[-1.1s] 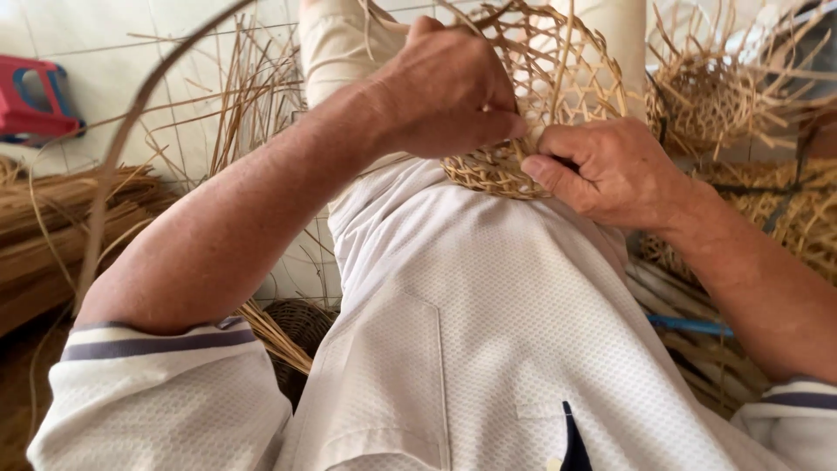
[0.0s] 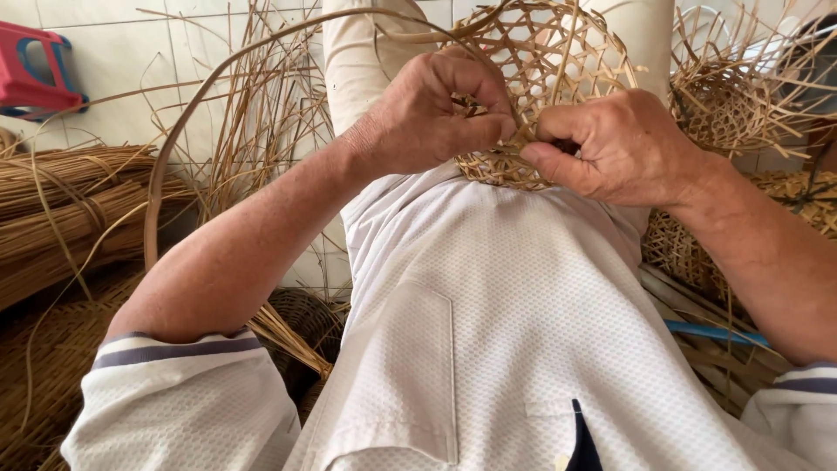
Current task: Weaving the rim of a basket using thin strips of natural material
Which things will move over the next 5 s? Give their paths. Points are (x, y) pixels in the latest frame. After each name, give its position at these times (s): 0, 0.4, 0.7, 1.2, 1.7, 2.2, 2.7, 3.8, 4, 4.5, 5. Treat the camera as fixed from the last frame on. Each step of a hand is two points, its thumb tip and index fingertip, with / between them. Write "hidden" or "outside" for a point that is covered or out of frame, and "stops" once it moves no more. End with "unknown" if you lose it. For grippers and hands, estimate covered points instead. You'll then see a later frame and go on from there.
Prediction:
open-weave bamboo basket: (544, 72) (555, 70) (555, 72) (556, 73) (560, 77) (557, 81) (559, 75) (544, 87) (543, 85) (545, 86) (541, 77)
long thin weaving strip: (268, 39) (335, 71) (340, 73) (343, 83) (350, 95) (349, 51) (349, 61) (348, 82) (349, 90) (347, 96) (352, 91)
left hand: (508, 138)/(501, 134) (507, 152)/(522, 137) (513, 150)/(533, 141) (514, 161)/(533, 148) (526, 162)/(540, 137) (507, 145)/(545, 128) (516, 160)/(541, 114) (494, 144)/(498, 120) (493, 151)/(500, 117) (478, 148)/(473, 106) (469, 139)/(478, 115)
right hand: (533, 154)/(574, 166) (537, 154)/(569, 162) (541, 155)/(578, 164) (551, 156)/(585, 169) (550, 158)/(580, 167) (563, 160)/(563, 161) (557, 160)/(561, 165) (558, 154)/(558, 152) (558, 156)/(559, 151) (561, 151)/(568, 156) (558, 147)/(566, 151)

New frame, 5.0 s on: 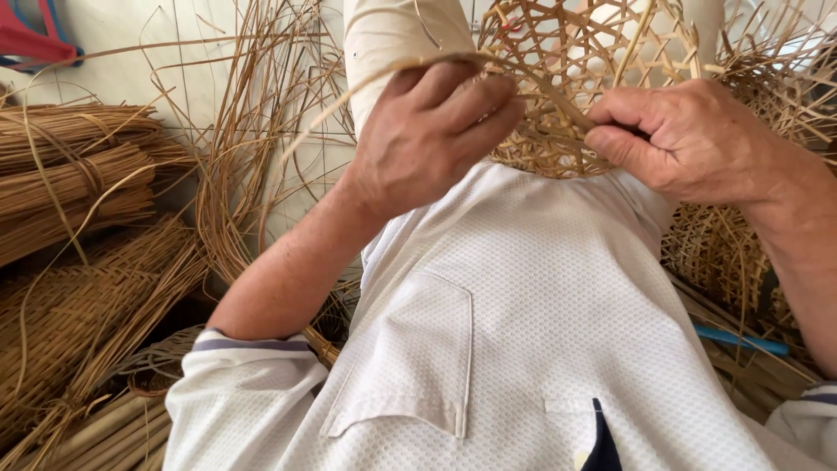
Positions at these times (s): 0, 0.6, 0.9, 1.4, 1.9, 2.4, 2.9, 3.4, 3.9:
open-weave bamboo basket: (588, 65) (592, 69) (595, 78) (589, 80) (592, 83) (591, 83) (580, 77) (572, 74) (576, 69)
long thin weaving strip: (386, 72) (247, 45) (236, 40) (211, 32) (270, 58) (203, 38) (302, 131) (276, 138) (249, 123)
left hand: (510, 128)/(522, 103) (547, 108)/(527, 82) (520, 123)/(524, 95) (504, 162)/(513, 123) (523, 131)/(521, 107) (534, 142)/(511, 114) (548, 140)/(526, 108) (555, 142)/(579, 110) (547, 134)/(555, 114)
right hand: (596, 140)/(603, 144) (591, 156)/(592, 150) (593, 167)/(588, 160) (595, 170)/(592, 167) (605, 159)/(602, 162) (601, 156)/(597, 157) (615, 159)/(612, 143) (602, 151)/(588, 138) (591, 151)/(597, 140)

